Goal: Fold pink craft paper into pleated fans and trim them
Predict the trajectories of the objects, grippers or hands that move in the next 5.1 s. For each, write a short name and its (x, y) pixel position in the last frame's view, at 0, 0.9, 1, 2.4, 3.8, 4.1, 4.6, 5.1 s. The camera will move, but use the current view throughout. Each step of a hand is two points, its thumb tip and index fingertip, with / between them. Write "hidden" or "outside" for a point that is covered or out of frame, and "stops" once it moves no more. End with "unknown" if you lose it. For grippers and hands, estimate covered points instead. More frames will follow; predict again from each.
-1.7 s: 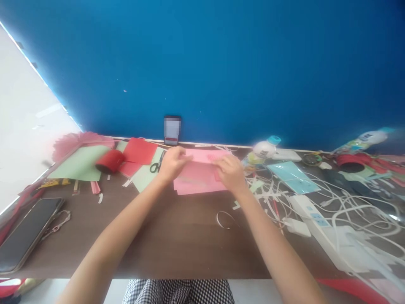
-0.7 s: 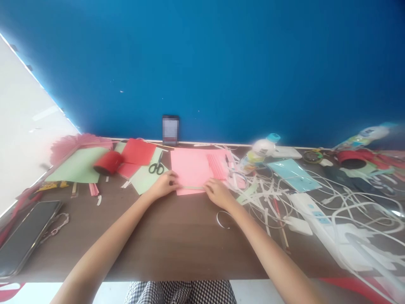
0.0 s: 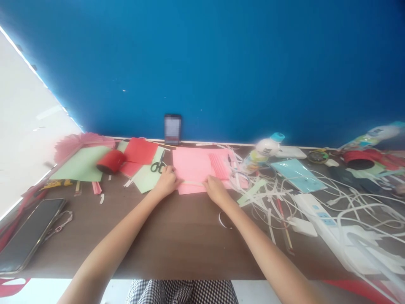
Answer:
pink craft paper with green edge: (193, 172) (193, 174) (194, 174) (193, 195) (193, 195) (193, 195) (202, 167) (193, 177)
left hand: (181, 179)/(174, 186) (181, 188)/(187, 184) (181, 190)/(187, 182) (181, 175)/(180, 178) (180, 182)/(176, 186) (183, 180)/(184, 180) (184, 171)/(189, 169) (181, 189)/(181, 191)
right hand: (205, 181)/(205, 185) (202, 191)/(195, 186) (204, 192)/(194, 185) (208, 180)/(208, 184) (205, 185)/(207, 190) (204, 184)/(204, 184) (219, 175)/(214, 177) (207, 194)/(207, 197)

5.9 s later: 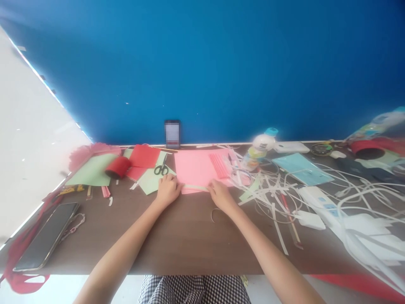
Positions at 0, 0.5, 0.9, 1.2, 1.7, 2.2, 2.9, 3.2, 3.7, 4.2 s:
pink craft paper with green edge: (194, 180) (197, 179) (196, 181) (194, 182) (193, 181) (195, 178) (200, 195) (197, 192) stops
left hand: (183, 183)/(177, 186) (188, 189)/(192, 189) (190, 190)/(191, 191) (188, 187)/(188, 189) (187, 187)/(189, 187) (183, 186)/(185, 185) (184, 180)/(185, 182) (185, 179)/(186, 181) (181, 181)/(186, 183) (177, 184)/(183, 187)
right hand: (210, 186)/(209, 188) (209, 186)/(209, 188) (207, 191)/(204, 194) (201, 189)/(203, 193) (200, 188)/(200, 190) (208, 185)/(205, 187) (215, 183)/(213, 181) (210, 184)/(208, 185) (210, 185)/(211, 190) (212, 188)/(211, 192)

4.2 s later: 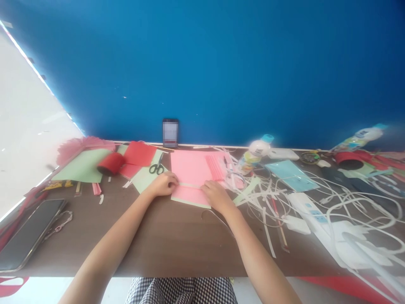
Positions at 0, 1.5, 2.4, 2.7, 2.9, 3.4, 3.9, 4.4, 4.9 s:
pink craft paper with green edge: (191, 193) (194, 188) (192, 189) (193, 178) (192, 180) (190, 180) (189, 179) (191, 181) (188, 183)
left hand: (172, 184)/(178, 188) (179, 180)/(184, 179) (183, 181)/(185, 181) (179, 182)/(183, 184) (181, 185)/(182, 186) (178, 178)/(177, 181) (177, 179)/(176, 178) (181, 183)/(185, 184) (183, 187)/(186, 184)
right hand: (206, 189)/(205, 194) (206, 183)/(203, 184) (206, 184)/(200, 183) (209, 185)/(202, 187) (203, 187)/(201, 190) (202, 181)/(202, 185) (201, 181)/(205, 179) (201, 181)/(206, 180) (186, 193)/(188, 181)

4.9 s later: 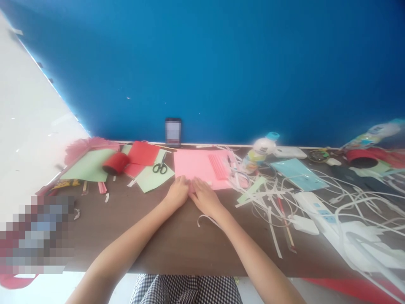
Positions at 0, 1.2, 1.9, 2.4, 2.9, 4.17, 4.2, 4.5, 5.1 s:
left hand: (186, 186)/(189, 183) (189, 179)/(189, 180) (181, 182)/(186, 183) (178, 182)/(185, 186) (187, 185)/(187, 182) (183, 184)/(182, 186) (183, 184)/(181, 186) (182, 180)/(176, 183) (179, 180)/(184, 181)
right hand: (190, 192)/(192, 180) (206, 182)/(205, 183) (208, 185)/(206, 189) (209, 186)/(208, 190) (204, 187)/(205, 188) (202, 186)/(202, 190) (202, 185)/(202, 190) (203, 183)/(203, 188) (202, 182)/(203, 184)

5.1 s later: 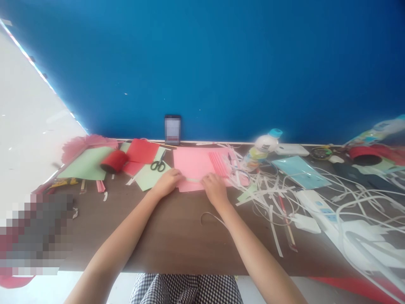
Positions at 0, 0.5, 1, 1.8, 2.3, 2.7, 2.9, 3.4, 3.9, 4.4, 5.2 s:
left hand: (179, 178)/(184, 179) (183, 178)/(185, 180) (184, 180)/(185, 181) (182, 176)/(184, 174) (179, 171)/(179, 170) (179, 172)/(179, 170) (182, 176)/(181, 167) (183, 178)/(183, 174) (181, 177)/(182, 176) (184, 180)/(184, 176) (186, 180)/(187, 174)

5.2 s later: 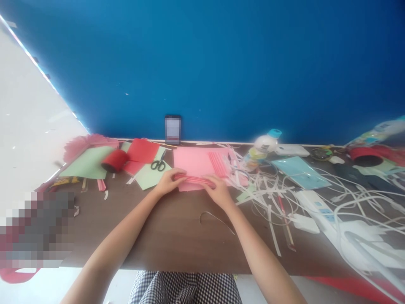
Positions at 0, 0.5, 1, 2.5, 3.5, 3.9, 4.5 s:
left hand: (185, 179)/(187, 173) (185, 180)/(189, 179) (183, 180)/(190, 177) (183, 184)/(185, 186) (183, 184)/(183, 183) stops
right hand: (202, 183)/(200, 178) (205, 182)/(198, 178) (210, 181)/(203, 180) (202, 186)/(200, 189) (201, 186)/(201, 188) stops

